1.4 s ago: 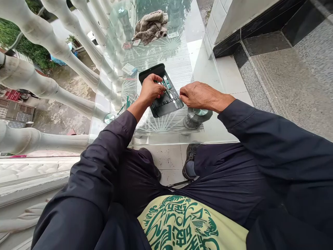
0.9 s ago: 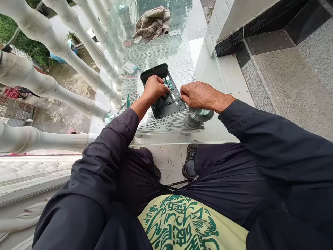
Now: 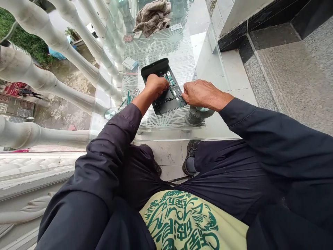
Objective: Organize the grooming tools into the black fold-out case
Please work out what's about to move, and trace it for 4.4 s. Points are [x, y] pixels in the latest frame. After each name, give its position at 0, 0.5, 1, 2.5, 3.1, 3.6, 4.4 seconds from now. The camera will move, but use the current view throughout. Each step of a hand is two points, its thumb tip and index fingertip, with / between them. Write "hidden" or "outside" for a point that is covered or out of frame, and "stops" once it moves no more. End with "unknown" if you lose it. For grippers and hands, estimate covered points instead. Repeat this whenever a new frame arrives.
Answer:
green-handled steel manicure blade: [172, 91] [174, 97] [177, 98] stops
green-handled steel manicure chisel: hidden hidden hidden [127, 102] [127, 102] [124, 91] [168, 87]
left hand: [168, 87]/[166, 85] [175, 89]/[169, 86] [174, 92]/[171, 89] [129, 91]/[126, 87] [127, 102]/[127, 95] [127, 96]/[125, 91] [171, 86]/[164, 80]
right hand: [179, 98]/[182, 96] [179, 96]/[183, 95] [179, 96]/[182, 95] [180, 103]/[165, 97] [178, 95]/[169, 91] [179, 93]/[168, 87] [172, 85]/[171, 85]

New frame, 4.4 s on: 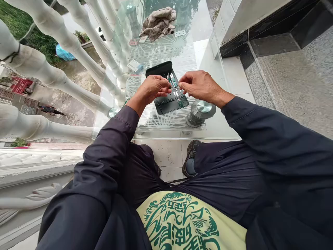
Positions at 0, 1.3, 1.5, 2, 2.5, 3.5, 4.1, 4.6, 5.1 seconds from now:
green-handled steel manicure chisel: [171, 88] [173, 87] [174, 88] [174, 93] [175, 100] [178, 103] stops
left hand: [174, 87]/[167, 81] [171, 88]/[172, 83] [170, 85]/[175, 83] [171, 89]/[174, 87] [170, 93]/[173, 91] [129, 78]/[126, 78] [138, 98]/[134, 94] [135, 101]/[134, 97] [133, 106]/[135, 99]
right hand: [175, 86]/[174, 86] [183, 90]/[186, 90] [182, 89]/[184, 91] [187, 88]/[185, 91] [185, 89]/[182, 92] [182, 90]/[181, 93] [185, 94]/[184, 96] [184, 95]/[182, 97] [181, 94]/[181, 97]

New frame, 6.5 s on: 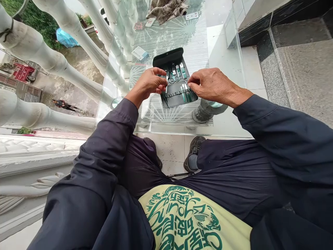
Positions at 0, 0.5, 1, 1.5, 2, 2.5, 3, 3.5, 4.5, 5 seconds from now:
green-handled cuticle tool: [166, 81] [180, 80] [180, 82] [180, 85] [178, 88] [177, 88] [179, 92] [180, 95] stops
left hand: [169, 85]/[165, 77] [182, 84]/[178, 76] [175, 107]/[176, 107] [172, 104]/[174, 107] [173, 105]/[174, 108] [172, 104]/[174, 108] [173, 104]/[175, 107] [173, 105]/[175, 106] [152, 81]/[155, 83] [140, 88]/[139, 81]
right hand: [190, 85]/[188, 91] [170, 76]/[178, 74] [168, 74]/[175, 72] [168, 78]/[178, 74] [168, 86]/[173, 82] [171, 83]/[172, 83] [177, 82]/[175, 86] [180, 93]/[178, 93] [185, 86]/[173, 87] [181, 90]/[172, 89]

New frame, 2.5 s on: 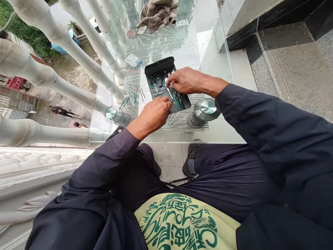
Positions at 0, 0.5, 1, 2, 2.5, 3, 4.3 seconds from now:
green-handled cuticle tool: [171, 96] [173, 99] [174, 102] stops
slim green manicure pick: hidden hidden hidden hidden [136, 100] hidden [150, 92]
left hand: [167, 111]/[169, 115] [167, 112]/[169, 115] [168, 112]/[170, 114] [145, 90]/[148, 91] [135, 96]/[133, 89] unknown
right hand: [164, 91]/[166, 91] [170, 90]/[169, 93] [174, 100]/[172, 100] [178, 93]/[167, 95] [174, 97]/[165, 97] [181, 87]/[172, 87] [183, 88]/[172, 88]

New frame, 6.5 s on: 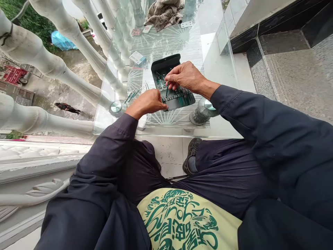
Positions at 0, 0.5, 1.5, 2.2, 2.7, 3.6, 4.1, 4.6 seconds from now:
slim green manicure pick: [167, 91] [166, 93] [164, 98] [166, 103] [166, 103] [166, 103] [166, 103] hidden
slim green cuticle pusher: [129, 97] [129, 97] [129, 97] [129, 97] [128, 92] [171, 90] [172, 99] [170, 100]
left hand: [165, 112]/[162, 105] [166, 114]/[161, 106] [164, 114]/[161, 107] [126, 99]/[126, 95] [128, 101]/[127, 93] [176, 88]/[168, 87] [168, 89]/[163, 87] [173, 90]/[165, 89]
right hand: [157, 82]/[166, 80] [156, 87]/[162, 82] [163, 92]/[160, 93] [184, 78]/[176, 83] [177, 84]/[174, 89] [161, 95]/[170, 94] [165, 102]/[175, 106] [172, 106]/[179, 111]

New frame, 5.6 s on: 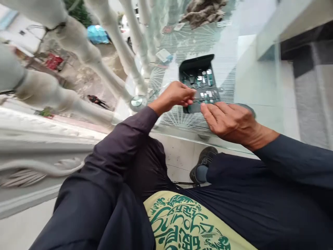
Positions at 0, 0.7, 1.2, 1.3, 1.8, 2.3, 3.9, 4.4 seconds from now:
slim green cuticle pusher: [199, 103] [195, 106] [192, 105] stops
right hand: [203, 112]/[196, 115] [202, 121]/[193, 112] [200, 119]/[191, 112] [201, 117]/[191, 111] [200, 115]/[193, 107] [200, 114]/[192, 105] [201, 111]/[201, 117] [206, 106]/[207, 114]

